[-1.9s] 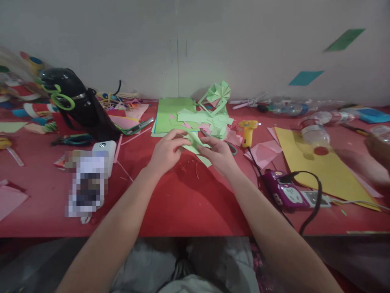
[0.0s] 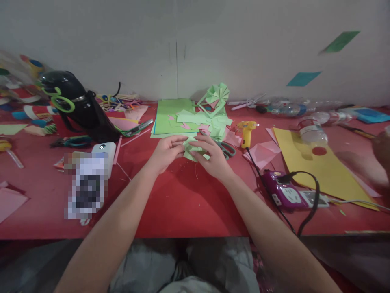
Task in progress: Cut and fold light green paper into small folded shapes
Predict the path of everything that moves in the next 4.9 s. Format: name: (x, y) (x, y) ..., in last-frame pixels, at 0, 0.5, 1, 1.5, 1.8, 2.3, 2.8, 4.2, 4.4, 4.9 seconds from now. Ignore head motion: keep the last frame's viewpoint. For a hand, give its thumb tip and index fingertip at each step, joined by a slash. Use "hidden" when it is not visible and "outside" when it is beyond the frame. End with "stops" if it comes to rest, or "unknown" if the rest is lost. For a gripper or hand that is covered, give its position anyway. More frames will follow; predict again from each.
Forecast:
left hand: (188, 147)/(189, 138) (186, 147)/(192, 143) (187, 147)/(193, 143) (191, 147)/(193, 143) (192, 148)/(193, 143) (195, 149)/(194, 145) (193, 151)/(195, 145) (190, 146)/(190, 142) (188, 147)/(188, 142) (184, 146)/(183, 140)
right hand: (192, 152)/(188, 145) (194, 149)/(192, 150) (191, 151)/(190, 152) (191, 151)/(190, 152) (192, 149)/(194, 151) (192, 149)/(196, 146) (194, 146)/(196, 145) (193, 147)/(195, 146) (194, 146)/(197, 151) (195, 146)/(198, 154)

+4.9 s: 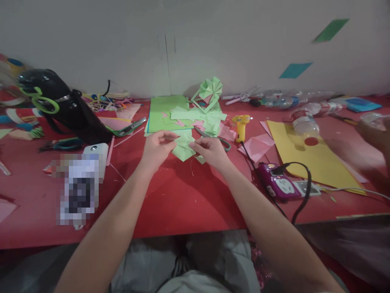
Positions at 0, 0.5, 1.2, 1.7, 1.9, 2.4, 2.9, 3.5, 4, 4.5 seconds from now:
left hand: (178, 143)/(177, 138) (179, 144)/(176, 136) (187, 145)/(184, 144) (189, 149)/(187, 144) (191, 153)/(188, 144) (185, 143)/(183, 136) (190, 150)/(188, 143) (188, 149)/(188, 145) (186, 144)/(182, 141) (183, 147)/(181, 144)
right hand: (188, 143)/(193, 151) (189, 143)/(191, 145) (190, 140)/(190, 144) (188, 143)/(192, 150) (189, 141)/(195, 148) (191, 141)/(192, 136) (190, 143)/(195, 144) (187, 146)/(193, 147) (186, 145)/(189, 150) (185, 149)/(194, 156)

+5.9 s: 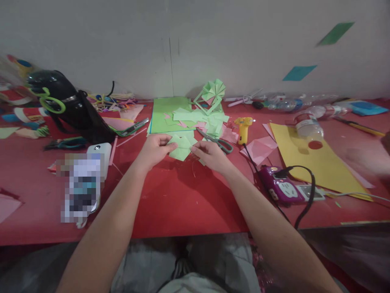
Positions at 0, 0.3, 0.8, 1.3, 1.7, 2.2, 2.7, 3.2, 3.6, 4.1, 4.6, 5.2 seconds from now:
light green folded paper piece: (182, 147) (184, 148) (187, 151) (186, 151) (188, 152) (190, 155) (188, 149) (186, 154) (183, 151) (184, 156) (186, 159) (187, 160)
left hand: (183, 145)/(180, 144) (185, 145)/(181, 145) (186, 148)/(186, 148) (187, 147)/(184, 147) (190, 150)/(187, 150) (191, 152)/(187, 153) (188, 144)/(186, 144) (187, 147)/(187, 141) (185, 148)/(181, 141) (185, 151)/(186, 144) (184, 154)/(187, 150) (183, 153)/(183, 155)
right hand: (190, 147)/(194, 155) (191, 146)/(197, 153) (190, 145)/(198, 153) (190, 144)/(197, 153) (191, 144)/(197, 154) (191, 143)/(195, 152) (192, 141)/(196, 150) (189, 148)/(187, 139) (188, 149)/(186, 141) (189, 152)/(190, 149) (191, 154)/(187, 152) (193, 154)/(190, 156)

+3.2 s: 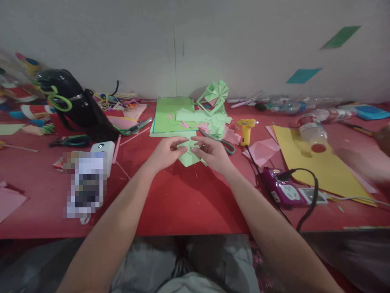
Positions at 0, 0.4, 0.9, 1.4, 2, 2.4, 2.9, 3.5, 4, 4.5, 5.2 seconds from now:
light green folded paper piece: (189, 154) (186, 151) (186, 156) (189, 159) (189, 160) (189, 160) (190, 159) (189, 161) stops
left hand: (190, 148)/(190, 141) (187, 148)/(184, 141) (187, 151)/(189, 144) (187, 154)/(189, 150) (185, 153)/(186, 155) (189, 152)/(188, 154) (190, 153)/(189, 152) (184, 156)/(186, 159) (182, 159)/(186, 163) (186, 158)/(186, 160) (183, 163)/(186, 162)
right hand: (192, 148)/(190, 139) (191, 149)/(189, 141) (191, 152)/(192, 149) (194, 154)/(190, 152) (196, 155)/(192, 156) (195, 153)/(191, 153) (194, 151)/(192, 152) (197, 156)/(190, 158) (198, 160)/(190, 162) (196, 163)/(191, 164) (196, 164)/(191, 164)

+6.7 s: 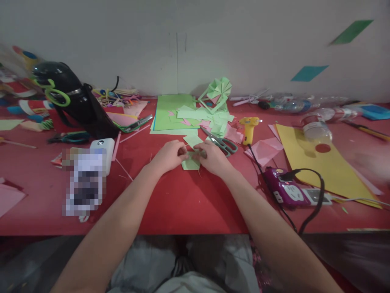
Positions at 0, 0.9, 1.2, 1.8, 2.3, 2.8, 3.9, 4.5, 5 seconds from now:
light green folded paper piece: (191, 161) (191, 162) (191, 155) (192, 152) (191, 155) stops
left hand: (187, 156)/(186, 156) (185, 156)/(189, 155) (187, 150)/(192, 145) (185, 152)/(188, 153) (186, 156)/(189, 160) (185, 153)/(185, 157) stops
right hand: (195, 155)/(193, 150) (195, 156)/(194, 157) (197, 149)/(193, 149) (198, 152)/(195, 155) (196, 157)/(194, 161) (198, 154)/(199, 159) (194, 154)/(196, 156) stops

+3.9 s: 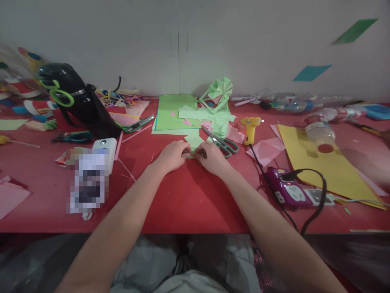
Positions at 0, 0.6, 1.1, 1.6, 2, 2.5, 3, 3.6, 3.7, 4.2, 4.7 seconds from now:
light green folded paper piece: (193, 155) (193, 155) (193, 155) (195, 153) (196, 153) (194, 140) (197, 146) stops
left hand: (188, 154)/(189, 155) (189, 155)/(189, 154) (188, 156)/(188, 154) (192, 158)/(190, 157) (193, 153)/(190, 157) (189, 140)/(188, 145) (193, 146)/(196, 148) (190, 147)/(193, 146) (190, 147)/(191, 147) (191, 150)/(193, 149) (193, 146)/(190, 151)
right hand: (195, 154)/(197, 155) (197, 154)/(196, 154) (201, 155)/(197, 156) (202, 148)/(198, 148) (203, 158)/(199, 151) (195, 144)/(204, 157) (199, 144)/(203, 157) (199, 146)/(208, 156) (198, 147)/(209, 157) (200, 148)/(207, 158) (201, 146)/(210, 155)

